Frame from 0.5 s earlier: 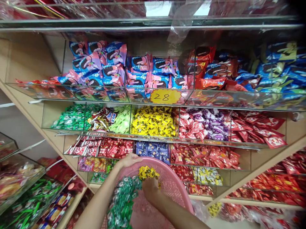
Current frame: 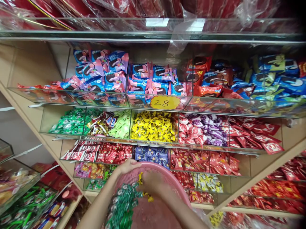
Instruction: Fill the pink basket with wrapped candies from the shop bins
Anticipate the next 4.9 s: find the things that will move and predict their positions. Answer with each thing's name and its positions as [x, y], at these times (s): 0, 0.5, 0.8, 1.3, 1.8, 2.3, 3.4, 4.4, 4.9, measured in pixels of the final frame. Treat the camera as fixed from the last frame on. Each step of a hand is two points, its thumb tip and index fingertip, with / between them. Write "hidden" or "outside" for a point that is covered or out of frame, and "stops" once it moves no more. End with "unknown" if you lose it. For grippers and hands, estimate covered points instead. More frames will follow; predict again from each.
yellow wrapped candy: hidden hidden [157, 133] [154, 143] [150, 175] [153, 175] hidden hidden hidden
right hand: [139, 189]/[143, 184] [155, 132]/[160, 137] [158, 131]/[161, 138] [160, 141]/[160, 147] [153, 174]/[155, 178] [155, 174]/[155, 176] [169, 136]/[170, 139] unknown

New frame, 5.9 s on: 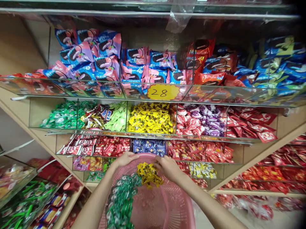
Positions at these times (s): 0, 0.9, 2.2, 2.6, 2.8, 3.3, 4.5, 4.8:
yellow wrapped candy: hidden hidden hidden [159, 122] [148, 137] [158, 168] hidden hidden
yellow wrapped candy: hidden hidden hidden hidden hidden hidden [167, 121] [148, 152]
right hand: [156, 163]/[157, 164] [161, 132]/[161, 132] [160, 124]/[162, 124] [161, 123]/[161, 123] [153, 137]/[151, 137] [163, 166]/[161, 167] [170, 124]/[170, 125] [152, 152]/[154, 154]

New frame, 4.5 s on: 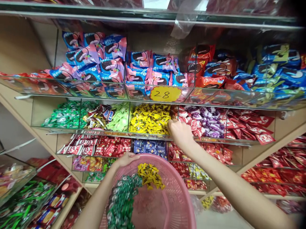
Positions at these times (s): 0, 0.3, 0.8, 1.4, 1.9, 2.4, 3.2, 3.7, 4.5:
pink plastic basket: [149, 195] [149, 197] [149, 198] [149, 194] [149, 191] [149, 189] [150, 193] [149, 189] [148, 183]
yellow wrapped candy: [168, 122] [150, 152] [145, 167] hidden hidden hidden hidden hidden hidden
yellow wrapped candy: hidden hidden hidden hidden hidden [156, 122] [148, 163] [145, 163] hidden
right hand: [171, 125]/[171, 126] [154, 152]/[156, 154] [149, 171]/[151, 172] [154, 143]/[154, 146] [167, 129]/[166, 131] [157, 126]/[157, 124] [150, 162]/[150, 164] [146, 161]/[148, 161] [157, 118]/[155, 117]

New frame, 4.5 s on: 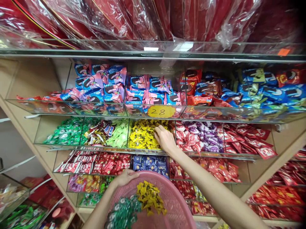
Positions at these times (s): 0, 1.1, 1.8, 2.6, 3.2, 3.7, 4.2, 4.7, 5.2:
pink plastic basket: [149, 206] [150, 218] [150, 219] [151, 214] [150, 212] [150, 220] [150, 220] [150, 216] [149, 214]
yellow wrapped candy: [154, 130] [143, 149] [150, 183] hidden hidden hidden hidden hidden hidden
yellow wrapped candy: hidden hidden hidden hidden [156, 129] [147, 180] [144, 185] hidden hidden
right hand: [156, 133]/[155, 131] [149, 153]/[147, 151] [155, 182]/[155, 185] [151, 156]/[151, 157] [157, 134]/[156, 133] [148, 180]/[146, 180] [148, 187]/[148, 188] [146, 163]/[144, 162] [148, 140]/[150, 141]

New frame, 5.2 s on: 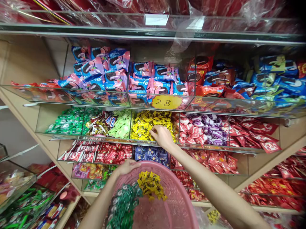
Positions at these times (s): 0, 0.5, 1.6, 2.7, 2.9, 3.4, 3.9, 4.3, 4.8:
yellow wrapped candy: [151, 130] [145, 143] [151, 176] hidden hidden hidden hidden hidden hidden
yellow wrapped candy: hidden hidden hidden hidden [155, 127] [146, 162] [152, 175] [151, 175] hidden
right hand: [151, 131]/[152, 133] [153, 144]/[151, 146] [155, 176]/[155, 182] [150, 129]/[152, 128] [154, 127]/[155, 127] [150, 161]/[149, 164] [157, 173]/[156, 177] [156, 173]/[154, 175] [157, 139]/[154, 137]

